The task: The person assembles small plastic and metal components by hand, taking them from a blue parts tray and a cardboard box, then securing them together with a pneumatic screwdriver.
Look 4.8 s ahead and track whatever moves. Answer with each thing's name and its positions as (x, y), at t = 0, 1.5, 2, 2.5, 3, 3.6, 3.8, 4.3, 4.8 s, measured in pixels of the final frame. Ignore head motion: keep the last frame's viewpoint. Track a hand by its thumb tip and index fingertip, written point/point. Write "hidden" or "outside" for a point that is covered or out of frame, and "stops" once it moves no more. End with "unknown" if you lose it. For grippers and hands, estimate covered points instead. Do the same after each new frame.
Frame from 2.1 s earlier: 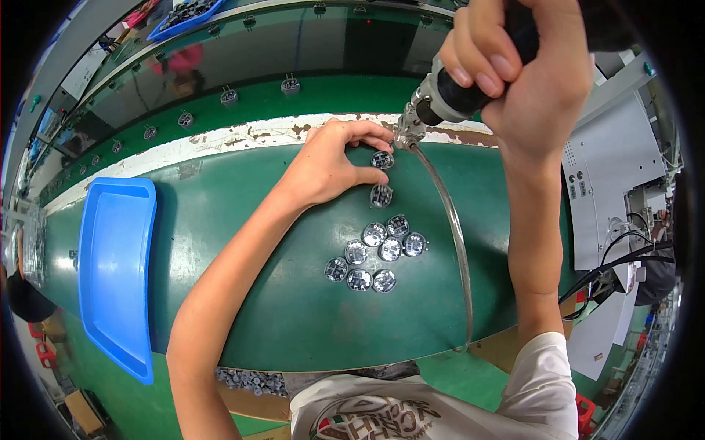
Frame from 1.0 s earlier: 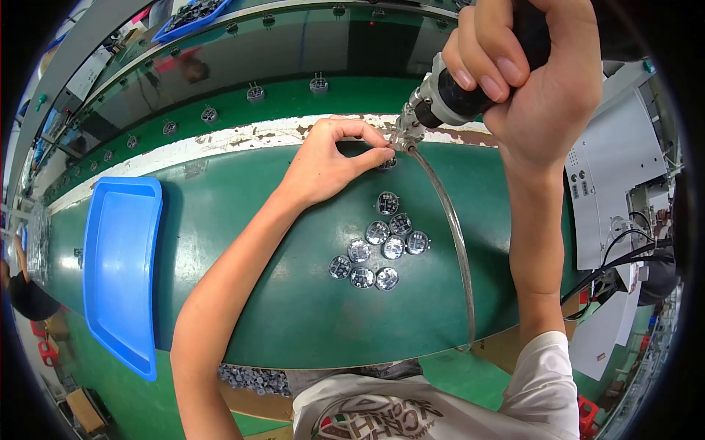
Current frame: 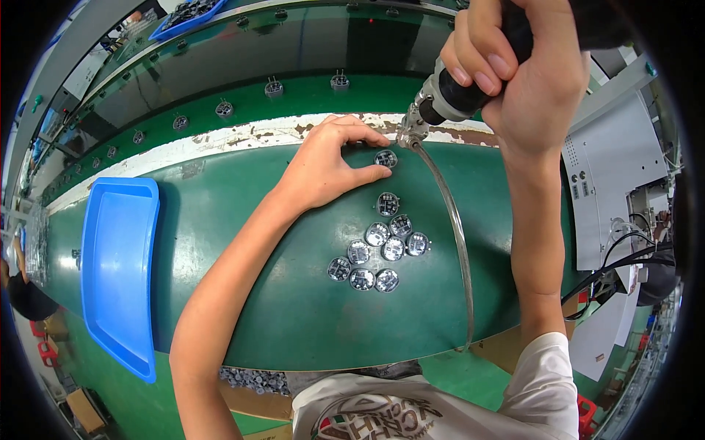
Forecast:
black pneumatic screwdriver: (496, 66) (460, 58) (459, 49) (505, 70) (453, 65) (426, 58) (414, 45) (631, 153) (641, 150)
round plastic and metal component: (388, 203) (388, 203) (388, 203) (388, 203) (388, 203) (388, 203) (388, 203) (392, 237) (389, 251)
round plastic and metal component: (386, 159) (384, 158) (385, 159) (363, 155) (367, 157) (365, 157) (368, 157) (375, 202) (376, 230)
round plastic and metal component: (225, 108) (225, 108) (225, 108) (225, 108) (225, 108) (225, 108) (225, 108) (225, 108) (327, 95)
left hand: (383, 171)/(379, 144) (381, 171)/(370, 153) (378, 171)/(375, 148) (380, 175)/(378, 131) (387, 178)/(363, 150) (390, 178)/(360, 151) (391, 178)/(360, 150) (390, 210)/(383, 154) (343, 102)/(326, 89)

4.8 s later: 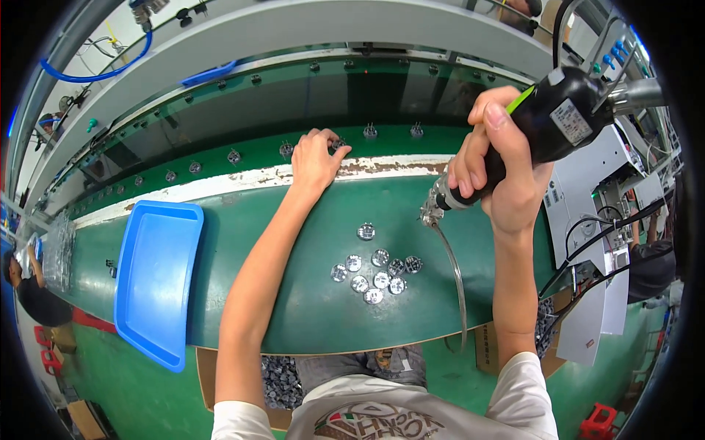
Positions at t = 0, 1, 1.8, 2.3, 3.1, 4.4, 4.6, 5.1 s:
black pneumatic screwdriver: (512, 148) (438, 166) (425, 156) (436, 160) (422, 160) (485, 135) (495, 131) (445, 143)
round plastic and metal component: (336, 146) (375, 206) (376, 209) (379, 210) (381, 210) (391, 237) stops
round plastic and metal component: hidden (278, 161) (278, 161) (278, 161) (278, 161) (325, 145) (373, 189) (375, 210)
left hand: (348, 148)/(335, 138) (388, 228)/(380, 210) (391, 230)/(377, 207) (394, 226)/(366, 206) (396, 226)/(368, 207) (325, 152)/(317, 139) (367, 195)/(367, 177) (384, 224)/(378, 205)
right hand: (489, 103)/(476, 115) (435, 101)/(427, 130) (435, 70)/(419, 126) (428, 72)/(421, 105) (412, 86)/(409, 116) (478, 82)/(460, 86) (499, 74)/(474, 79) (429, 68)/(424, 98)

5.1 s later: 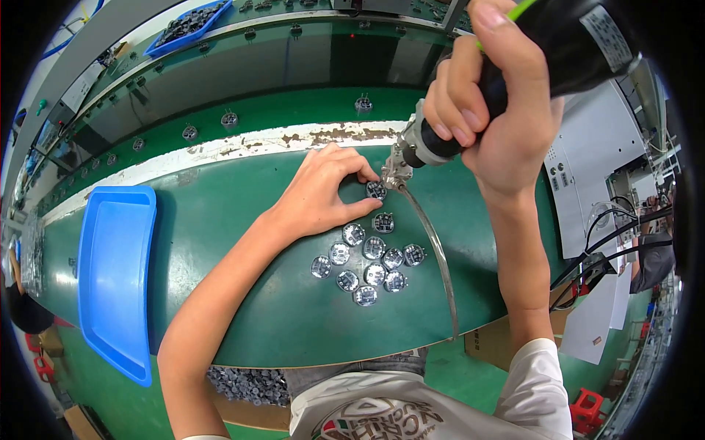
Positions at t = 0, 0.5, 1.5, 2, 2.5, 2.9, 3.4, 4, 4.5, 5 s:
black pneumatic screwdriver: (490, 93) (461, 95) (488, 101) (464, 97) (446, 97) (566, 128) (552, 96) (462, 90) (445, 90) (429, 85)
round plastic and metal component: (376, 190) (376, 193) (374, 189) (375, 189) (375, 187) (377, 208) (369, 214) stops
round plastic and metal component: (229, 120) (229, 120) (229, 120) (229, 120) (229, 120) (229, 120) (340, 121) (380, 182) stops
left hand: (373, 205)/(367, 182) (373, 204)/(363, 184) (379, 204)/(356, 182) (380, 204)/(355, 183) (380, 202)/(354, 184) (373, 215)/(354, 174) (337, 134)/(328, 120) (375, 197)/(370, 177) (371, 196)/(376, 174) (375, 200)/(366, 173)
right hand: outside/(460, 25) (423, 10)/(425, 41) outside/(451, 23) (431, 0)/(444, 46) (410, 8)/(420, 50) (571, 6)/(552, 25) outside/(539, 23) outside/(443, 44) (412, 0)/(428, 47) outside/(407, 37)

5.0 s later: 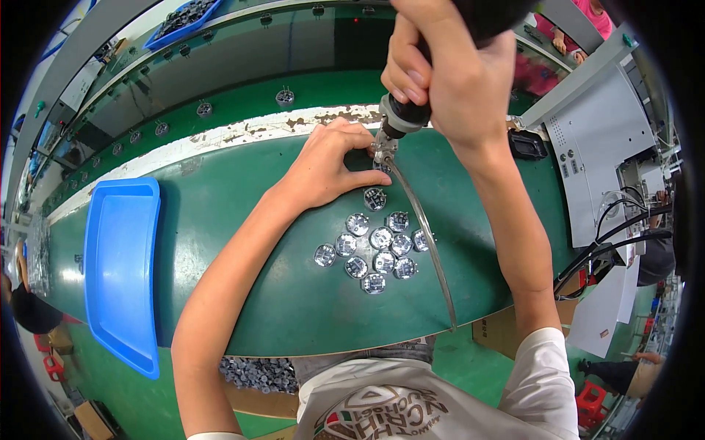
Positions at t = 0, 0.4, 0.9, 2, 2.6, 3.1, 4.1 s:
black pneumatic screwdriver: (435, 60) (490, 69) (455, 63) (537, 73) (488, 77) (452, 86) (436, 78)
round plastic and metal component: (381, 163) (377, 160) (375, 162) (389, 205) stops
round plastic and metal component: (285, 98) (285, 98) (285, 98) (285, 98) (389, 174) (377, 180) (375, 175)
left hand: (381, 183)/(372, 156) (385, 184)/(359, 153) (386, 184)/(359, 153) (339, 99)/(315, 82) (379, 186)/(375, 162) (382, 192)/(379, 166) (383, 192)/(370, 162)
right hand: outside/(411, 12) outside outside/(430, 19) outside outside/(463, 3) outside/(430, 21) outside/(393, 5)

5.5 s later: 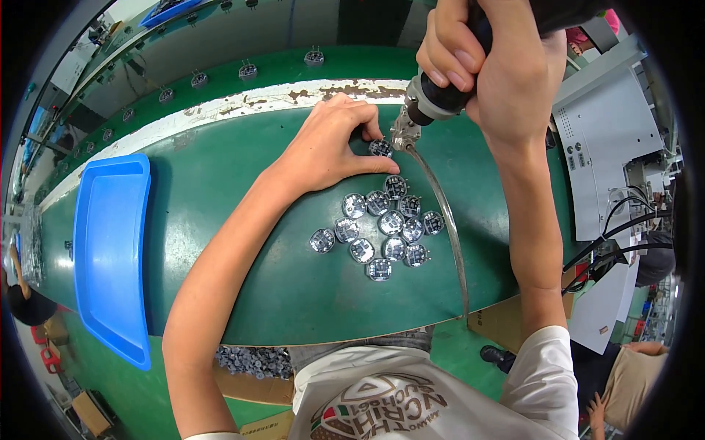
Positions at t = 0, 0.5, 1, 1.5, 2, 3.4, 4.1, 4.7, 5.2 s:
black pneumatic screwdriver: (479, 53) (498, 52) (595, 88) (555, 87) (506, 75) (520, 71) (541, 86) (527, 90) (511, 89)
round plastic and metal component: (380, 148) (389, 150) (433, 168) (410, 184) (400, 190) stops
round plastic and metal component: (314, 56) (314, 56) (314, 56) (411, 152) (401, 152) (391, 147) (392, 120) (368, 117) (362, 124)
left hand: (387, 169)/(365, 138) (387, 176)/(365, 145) (342, 62)/(318, 49) (383, 169)/(365, 149) (391, 176)/(369, 154) (386, 167)/(370, 148) (384, 175)/(369, 156) stops

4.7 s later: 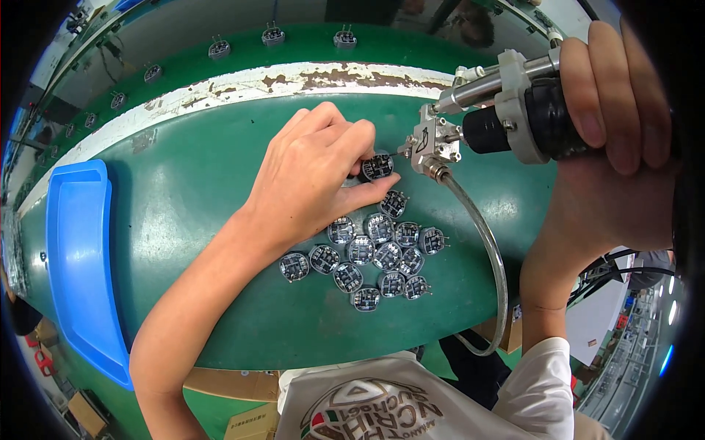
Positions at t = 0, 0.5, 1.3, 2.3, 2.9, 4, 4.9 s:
black pneumatic screwdriver: (584, 115) (572, 114) (542, 98) (534, 98) (530, 83) (577, 115) (521, 79)

